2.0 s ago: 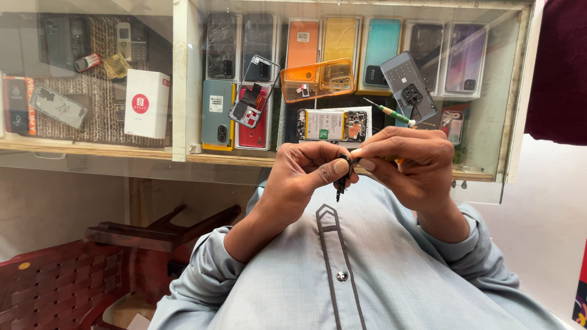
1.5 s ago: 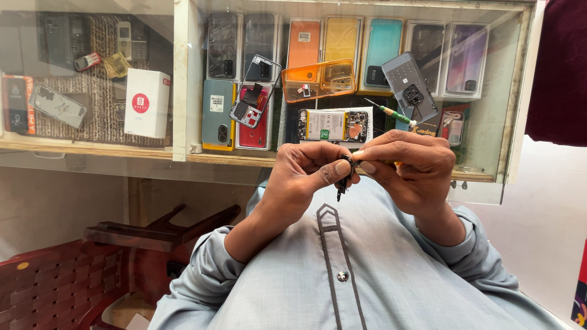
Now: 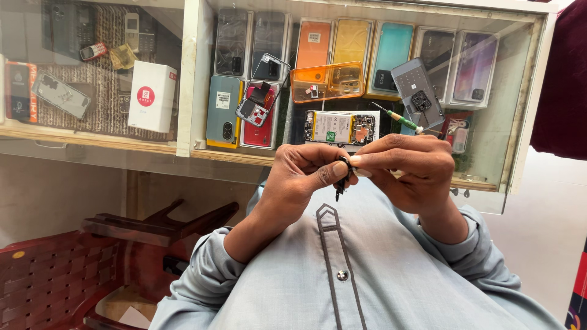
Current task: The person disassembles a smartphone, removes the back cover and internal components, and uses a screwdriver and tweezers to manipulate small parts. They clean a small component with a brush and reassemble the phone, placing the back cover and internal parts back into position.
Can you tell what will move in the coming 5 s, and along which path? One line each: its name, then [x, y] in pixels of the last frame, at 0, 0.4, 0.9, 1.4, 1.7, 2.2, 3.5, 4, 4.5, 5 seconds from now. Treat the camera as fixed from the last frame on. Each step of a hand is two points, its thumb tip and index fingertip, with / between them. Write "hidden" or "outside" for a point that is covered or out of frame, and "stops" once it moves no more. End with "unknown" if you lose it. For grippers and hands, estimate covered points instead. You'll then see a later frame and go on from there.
small black phone component: [343, 177] [346, 177] [353, 174] [355, 171] [354, 172] [357, 177] [335, 169] [337, 183] [326, 196] [317, 216]
yellow-handled small screwdriver: hidden hidden hidden [408, 173] [404, 182] [398, 183] [391, 148] [391, 143] [397, 152] [399, 154]
left hand: [342, 166]/[354, 159] [346, 167]/[357, 159] [354, 169]/[362, 157] [353, 169]/[358, 155] [353, 172]/[357, 161] [352, 172]/[359, 161] [325, 151]/[338, 149] [328, 166]/[341, 164] [319, 177]/[332, 176] [313, 196]/[323, 200]
right hand: [361, 164]/[359, 157] [364, 163]/[366, 155] [371, 165]/[374, 156] [363, 172]/[374, 157] [361, 169]/[375, 161] [367, 169]/[378, 169] [401, 142]/[397, 143] [387, 149]/[392, 147] [391, 149]/[395, 139] [378, 166]/[387, 171]

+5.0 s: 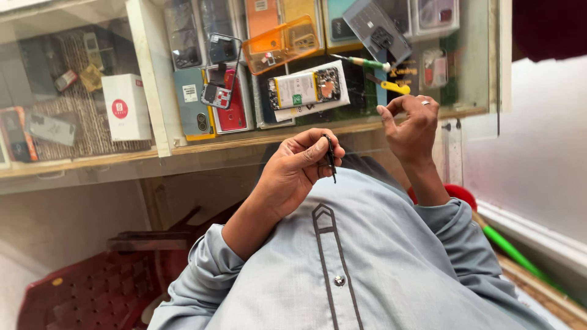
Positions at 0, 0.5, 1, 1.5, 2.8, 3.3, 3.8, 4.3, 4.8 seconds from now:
small black phone component: [330, 158] [376, 190] [451, 289] outside outside outside outside outside [265, 267]
red toothbrush: hidden hidden hidden hidden outside outside outside outside [293, 285]
left hand: [322, 138]/[332, 141] [370, 182]/[373, 178] [450, 291]/[450, 283] outside outside outside outside outside [262, 278]/[248, 279]
right hand: [380, 107]/[389, 109] [388, 177]/[394, 178] [456, 303]/[463, 300] outside outside outside outside outside [295, 297]/[302, 281]

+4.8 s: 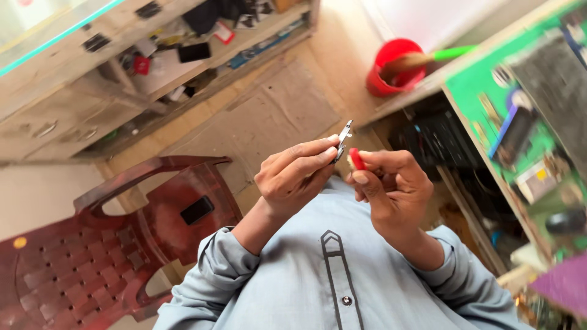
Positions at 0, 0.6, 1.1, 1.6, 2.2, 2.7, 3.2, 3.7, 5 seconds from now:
small black phone component: [343, 140] [322, 5] outside outside outside outside outside outside outside
red toothbrush: [358, 162] [328, 35] outside outside outside outside outside outside outside
left hand: [336, 154]/[332, 148] [315, 28]/[307, 18] outside outside outside outside outside outside outside
right hand: [360, 171]/[365, 158] [327, 29]/[330, 26] outside outside outside outside outside outside outside

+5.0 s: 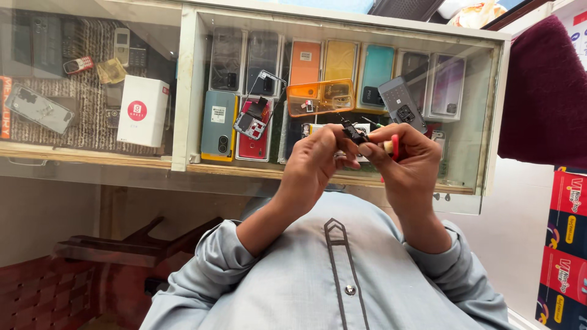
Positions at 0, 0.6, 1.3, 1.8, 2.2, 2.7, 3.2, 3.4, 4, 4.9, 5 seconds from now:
small black phone component: [355, 135] [349, 154] [351, 150] [346, 152] [349, 141] [345, 133] [344, 137] [343, 139] [346, 135] [349, 127] [350, 141]
red toothbrush: [393, 149] [377, 158] [354, 173] [385, 148] [350, 153] [343, 138] [375, 136] [379, 141] [357, 151] [359, 141] [383, 134]
left hand: [334, 138]/[350, 136] [338, 146]/[346, 160] [337, 152]/[341, 158] [339, 147]/[342, 162] [337, 145]/[342, 153] [333, 135]/[346, 141] [331, 134]/[348, 141] [333, 135]/[350, 142] [334, 139]/[343, 144] [337, 134]/[346, 142] [339, 134]/[352, 139]
right hand: [364, 144]/[371, 140] [390, 158]/[390, 147] [357, 169]/[366, 167] [398, 146]/[407, 149] [356, 155]/[366, 155] [359, 134]/[364, 144] [384, 130]/[392, 136] [385, 138]/[392, 140] [349, 145]/[361, 150] [356, 137]/[366, 142] [395, 130]/[403, 137]

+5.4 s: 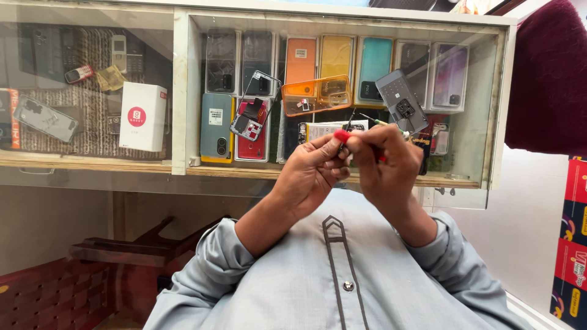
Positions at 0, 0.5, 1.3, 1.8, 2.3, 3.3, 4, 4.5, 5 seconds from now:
small black phone component: [347, 128] [347, 144] [383, 275] [350, 176] [346, 147] [353, 140] stops
red toothbrush: [356, 143] [378, 139] [446, 241] [418, 185] [387, 169] [356, 137] [365, 124] [362, 150] [355, 147]
left hand: [334, 137]/[347, 140] [336, 142]/[350, 146] [366, 259]/[363, 258] [361, 181]/[352, 168] [343, 155]/[351, 145] [344, 144]/[354, 141] [344, 143]/[356, 140] [341, 145]/[354, 143] [341, 147]/[352, 143]
right hand: [356, 139]/[363, 143] [387, 139]/[396, 134] [424, 280]/[439, 262] [375, 174]/[389, 167] [365, 165]/[368, 156] [363, 137]/[370, 145] [374, 122]/[381, 135] [361, 141]/[367, 144] [365, 139]/[372, 147]

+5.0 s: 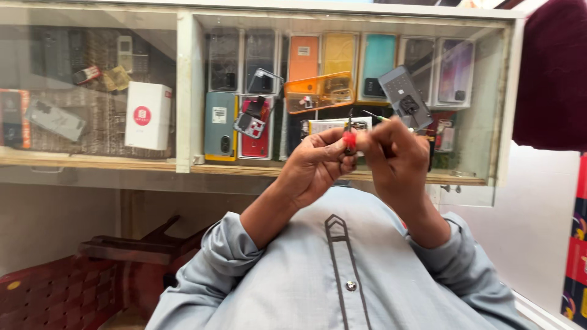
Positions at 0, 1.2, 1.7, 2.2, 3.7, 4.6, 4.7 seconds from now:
small black phone component: [349, 136] [358, 145] [350, 197] [309, 278] outside outside outside
red toothbrush: [353, 141] [389, 159] [372, 175] [341, 264] outside outside outside
left hand: [340, 142]/[350, 138] [360, 154]/[359, 143] [354, 193]/[355, 191] [320, 272]/[317, 273] outside outside outside
right hand: [363, 133]/[370, 141] [405, 159]/[381, 142] [384, 186]/[387, 186] [350, 258]/[351, 259] outside outside outside

